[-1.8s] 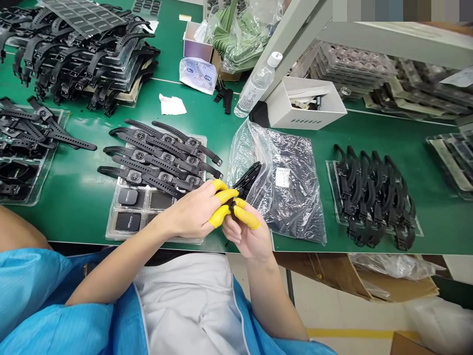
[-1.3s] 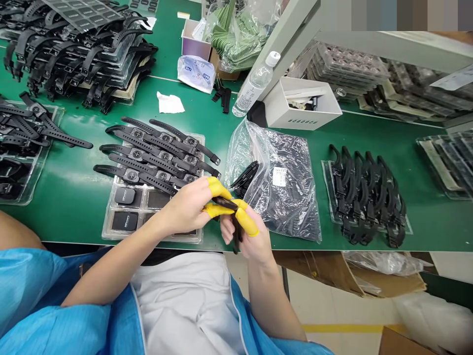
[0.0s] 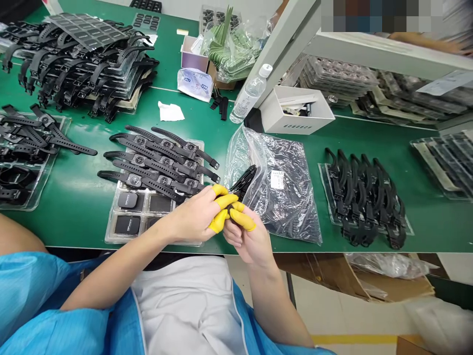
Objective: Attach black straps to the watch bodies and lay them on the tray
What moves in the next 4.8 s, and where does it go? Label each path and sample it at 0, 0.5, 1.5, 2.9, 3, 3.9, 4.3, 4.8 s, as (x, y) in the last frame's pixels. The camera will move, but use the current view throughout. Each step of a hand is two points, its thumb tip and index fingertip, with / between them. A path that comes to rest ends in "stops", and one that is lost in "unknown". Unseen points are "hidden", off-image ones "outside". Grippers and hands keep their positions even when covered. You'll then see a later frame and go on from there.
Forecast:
black smartwatch: (228, 210) (223, 211) (162, 203) stops
black smartwatch: (128, 200) (128, 200) (127, 199) (204, 230) (203, 230) (177, 230) (193, 241) (199, 243)
left hand: (221, 217)/(239, 202) (204, 212)/(229, 194) (120, 208)/(121, 207) (196, 238)/(217, 218) (197, 242)/(217, 220) (181, 232)/(179, 224) (188, 244)/(202, 228) (191, 253)/(210, 229)
right hand: (230, 209)/(233, 218) (227, 222)/(226, 221) (244, 167)/(253, 166) (210, 234)/(205, 241) (210, 233)/(205, 241) (201, 249)/(195, 259) (203, 251)/(201, 258) (204, 245)/(203, 255)

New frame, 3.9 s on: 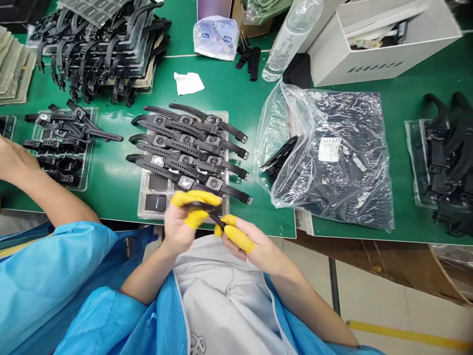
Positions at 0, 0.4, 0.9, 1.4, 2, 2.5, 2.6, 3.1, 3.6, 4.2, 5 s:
black smartwatch: (198, 207) (216, 218) (222, 220) (216, 226) (153, 188) (156, 180) stops
black smartwatch: (183, 206) (183, 206) (183, 206) (183, 206) (183, 206) (183, 206) (183, 206) (209, 205) (198, 213) (217, 208) (221, 214)
black watch strap: hidden hidden hidden hidden hidden hidden hidden (273, 153) (275, 147) (232, 232) (239, 235)
left hand: (202, 209)/(201, 201) (212, 220)/(226, 205) (215, 229)/(234, 207) (212, 236)/(230, 211) (130, 183)/(142, 181) (186, 205)/(187, 201) (203, 214)/(202, 212) (204, 207)/(203, 211) (200, 217)/(202, 211) (209, 216)/(230, 200) (216, 224)/(229, 202)
right hand: (225, 226)/(220, 236) (227, 228)/(225, 234) (228, 223)/(228, 232) (220, 227)/(219, 234) (191, 196)/(188, 196) (274, 139)/(284, 135) (282, 138)/(296, 136) (285, 138)/(289, 132) (291, 130)/(295, 129) (227, 220)/(225, 227) (225, 215)/(225, 221)

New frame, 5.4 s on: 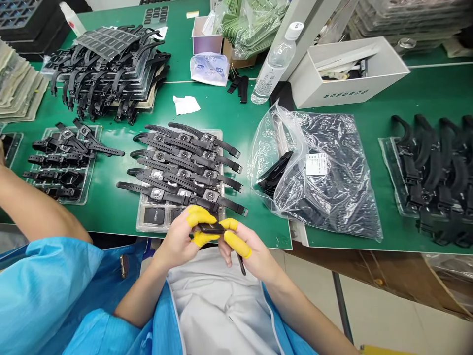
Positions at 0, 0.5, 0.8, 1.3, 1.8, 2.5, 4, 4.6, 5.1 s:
black smartwatch: (210, 228) (206, 218) (221, 233) (218, 229) (222, 233) (206, 229) (210, 218) stops
black smartwatch: (178, 216) (178, 216) (178, 216) (178, 216) (178, 216) hidden (175, 219) (214, 238) (217, 237)
black watch strap: (238, 254) (236, 234) (229, 239) (228, 237) (231, 241) (240, 240) (235, 230) stops
black watch strap: hidden hidden hidden hidden hidden hidden (333, 199) (227, 256) (230, 255)
left hand: (213, 235)/(218, 223) (203, 221)/(210, 206) (210, 234)/(232, 218) (210, 234)/(229, 218) (218, 244)/(234, 218) (186, 228)/(206, 218) (171, 225)/(176, 220) (205, 242)/(225, 225) (212, 247)/(228, 223)
right hand: (225, 233)/(218, 237) (227, 237)/(228, 237) (225, 240)/(222, 246) (227, 236)/(228, 245) (228, 232)/(227, 241) (231, 243)/(228, 243) (345, 164)/(340, 173) (220, 246)/(216, 250) (223, 237)/(218, 244)

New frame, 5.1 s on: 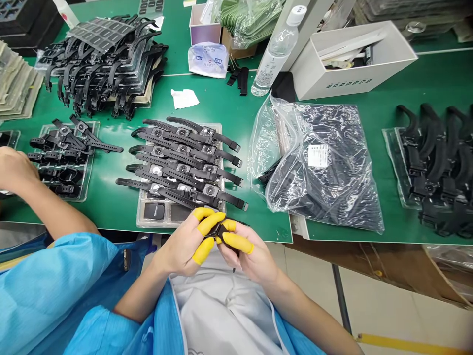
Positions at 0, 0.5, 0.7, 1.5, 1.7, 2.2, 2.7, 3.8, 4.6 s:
black smartwatch: (217, 231) (209, 230) (202, 235) (212, 232) (215, 232) (211, 235) (211, 240) (182, 220) (181, 212)
black watch strap: (231, 248) (229, 248) (233, 263) (223, 238) (225, 241) hidden hidden (207, 226) hidden
left hand: (212, 241)/(228, 217) (210, 240)/(220, 217) (205, 237)/(203, 228) (203, 237)/(223, 217) (210, 241)/(225, 217) (206, 246)/(216, 224) (204, 251)/(217, 228) (157, 223)/(172, 217) (145, 221)/(146, 224)
right hand: (223, 231)/(218, 238) (221, 233)/(216, 239) (217, 237)/(214, 249) (216, 236)/(217, 242) (219, 233)/(218, 239) (213, 235)/(214, 241) (212, 238)/(213, 245) (217, 236)/(218, 236) (276, 150)/(287, 144)

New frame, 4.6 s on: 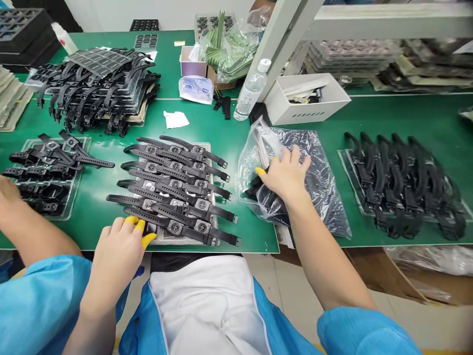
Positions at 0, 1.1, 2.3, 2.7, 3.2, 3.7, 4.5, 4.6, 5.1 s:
black smartwatch: (146, 229) (133, 232) (206, 241) (208, 247) (209, 245) (203, 244) (205, 249) stops
black watch strap: hidden (276, 160) (216, 257) (217, 260) (223, 258) (225, 262) (212, 261) (213, 263) (215, 259)
left hand: (136, 238)/(137, 241) (121, 240)/(128, 236) (200, 246)/(218, 228) (201, 248)/(219, 232) (205, 257)/(221, 229) (203, 254)/(213, 230) (193, 256)/(215, 235) (191, 255)/(214, 234) (200, 263)/(213, 233)
right hand: (258, 167)/(267, 162) (289, 153)/(297, 152) (213, 250)/(207, 258) (214, 254)/(210, 261) (217, 242)/(213, 253) (217, 244)/(211, 253) (206, 262)/(205, 269) (207, 258)/(206, 268) (209, 248)/(207, 257)

